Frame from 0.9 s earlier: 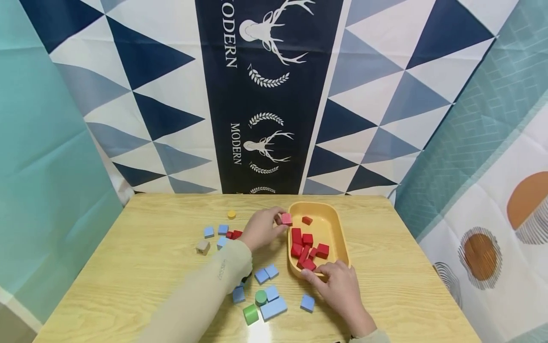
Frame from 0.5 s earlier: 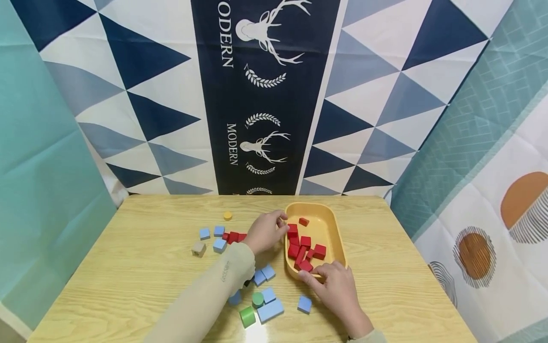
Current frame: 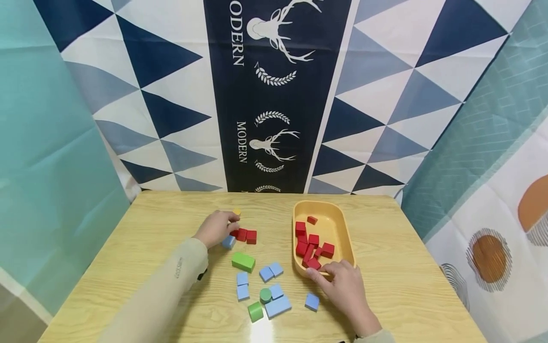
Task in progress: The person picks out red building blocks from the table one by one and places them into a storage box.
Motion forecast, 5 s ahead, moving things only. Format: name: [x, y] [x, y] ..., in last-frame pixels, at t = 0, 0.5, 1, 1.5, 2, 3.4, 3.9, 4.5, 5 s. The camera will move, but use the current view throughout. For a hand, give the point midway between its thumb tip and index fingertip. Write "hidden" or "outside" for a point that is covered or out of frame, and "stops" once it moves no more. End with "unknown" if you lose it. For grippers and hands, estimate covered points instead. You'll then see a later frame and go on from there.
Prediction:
red cube block: [252, 236] [254, 236] [301, 234] [327, 220] stops
red cube block: [242, 234] [242, 234] [242, 234] [242, 234] hidden [273, 234] [328, 251] [320, 259] [320, 259]
left hand: [251, 224] [264, 239] [309, 235] [321, 237] [260, 229] [284, 237] [341, 253] [312, 245] [251, 239]
right hand: [321, 275] [321, 276] [322, 276] [322, 276] [321, 276] [321, 276] [329, 260] [322, 268] [322, 271]

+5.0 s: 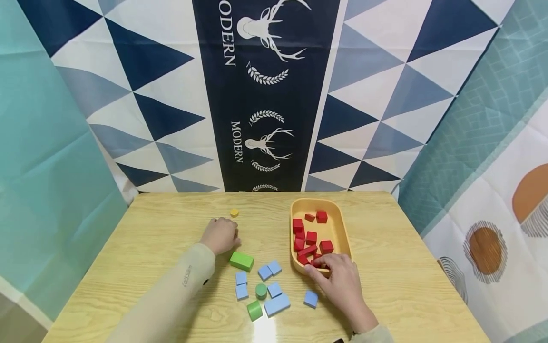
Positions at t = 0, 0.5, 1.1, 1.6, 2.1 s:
small red block: hidden hidden [273, 249] [286, 251] [285, 248]
left hand: [248, 239] [249, 243] [261, 247] [276, 249] [294, 248]

